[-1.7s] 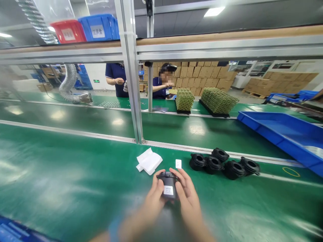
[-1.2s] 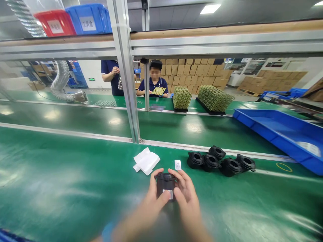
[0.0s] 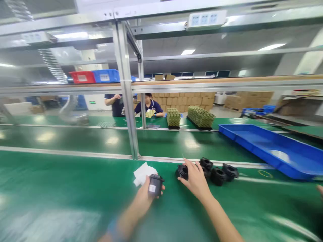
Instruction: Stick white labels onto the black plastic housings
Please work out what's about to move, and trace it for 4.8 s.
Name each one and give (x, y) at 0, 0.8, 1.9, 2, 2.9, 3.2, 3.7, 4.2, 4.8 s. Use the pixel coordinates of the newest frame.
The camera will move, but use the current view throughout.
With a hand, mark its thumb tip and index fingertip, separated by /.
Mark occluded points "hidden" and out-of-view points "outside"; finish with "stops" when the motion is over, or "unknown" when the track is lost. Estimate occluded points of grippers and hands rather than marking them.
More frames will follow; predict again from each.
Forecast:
black plastic housing: (183, 172) (181, 171) (170, 195) (169, 198) (158, 188) stops
small white label: (180, 165) (191, 156) (166, 169) (165, 170) (168, 192) (163, 196) (162, 197) stops
left hand: (149, 174)/(159, 176) (161, 199)/(159, 180) (163, 192)/(171, 195) (163, 193)/(171, 197) (155, 183)/(156, 177) (154, 185)/(156, 179) stops
right hand: (178, 173)/(182, 158) (181, 174)/(191, 160) (169, 189)/(168, 174) (168, 190)/(167, 174) (169, 188)/(171, 198) (165, 192)/(168, 203) (164, 193)/(168, 205) stops

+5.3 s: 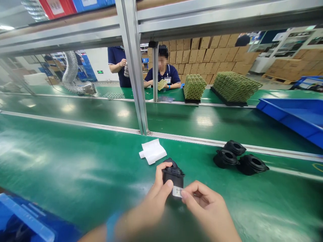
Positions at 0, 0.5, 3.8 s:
black plastic housing: (173, 170) (173, 170) (202, 179)
black plastic housing: (174, 182) (168, 176) hidden
small white label: (178, 192) (171, 185) hidden
left hand: (171, 179)/(171, 167) (167, 174)/(164, 161) unknown
right hand: (182, 190)/(184, 200) (193, 182)/(192, 178) (192, 184)/(198, 163)

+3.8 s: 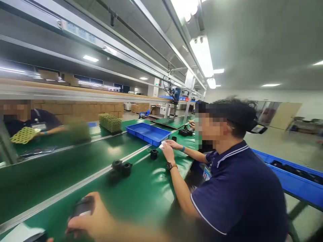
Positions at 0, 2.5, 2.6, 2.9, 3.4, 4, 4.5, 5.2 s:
black plastic housing: (83, 212) hidden (75, 223) (78, 224) (87, 208) (83, 211) (86, 209) (81, 211)
black plastic housing: hidden hidden (62, 187) (77, 181) (89, 173) (76, 172) (83, 170) (83, 171)
small white label: hidden hidden (65, 190) (81, 182) (92, 176) (85, 172) (90, 172) (90, 170)

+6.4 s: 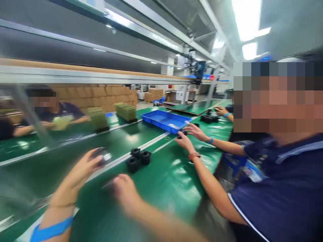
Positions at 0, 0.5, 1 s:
black plastic housing: (111, 187) (127, 164) (127, 163)
black plastic housing: (101, 157) (108, 158) (109, 160)
small white label: (107, 157) (113, 159) (113, 163)
left hand: (104, 156)/(103, 149) (108, 157)/(110, 150) (107, 162)/(113, 150)
right hand: (115, 180)/(117, 178) (132, 163)/(128, 164) (133, 162)/(127, 163)

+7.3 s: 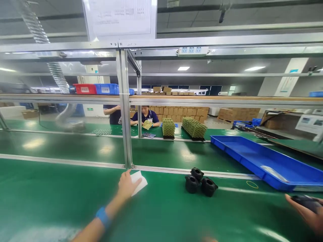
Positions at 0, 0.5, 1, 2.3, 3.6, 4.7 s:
black plastic housing: (192, 184) (192, 184) (192, 184) (192, 184) (161, 203) (154, 202)
white label backing sheet: (138, 183) (150, 190) (157, 197) (155, 221) (166, 236) hidden
small white label: hidden hidden hidden (155, 203) (162, 177) (155, 203)
left hand: (138, 178)/(130, 170) (143, 183)/(141, 181) (154, 207)/(151, 184) (155, 207)/(152, 215) (153, 194)/(162, 200) (149, 194)/(149, 185)
right hand: (253, 210)/(246, 214) (160, 198)/(158, 185) (163, 191)/(161, 189) (161, 204)/(159, 208) (158, 191)/(161, 181) (157, 198)/(159, 209)

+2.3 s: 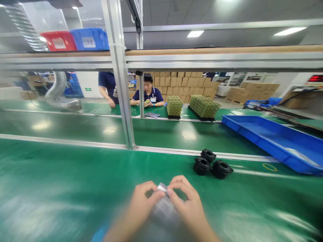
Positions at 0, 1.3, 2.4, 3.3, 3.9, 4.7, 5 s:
black plastic housing: (202, 166) (169, 186) (160, 185) (161, 187) (160, 187) (160, 186) (159, 184)
white label backing sheet: (164, 210) (178, 227) hidden hidden hidden hidden hidden
small white label: (163, 188) (171, 161) (163, 190) stops
left hand: (162, 192)/(159, 199) (160, 179)/(171, 186) (155, 180)/(155, 168) (155, 182)/(154, 169) (155, 183)/(154, 169) (158, 184)/(153, 169) (157, 182)/(151, 168)
right hand: (170, 190)/(168, 194) (167, 177)/(169, 164) (166, 185)/(168, 196) (165, 187)/(168, 196) (166, 186)/(167, 196) (165, 187)/(168, 197) (167, 185)/(167, 191)

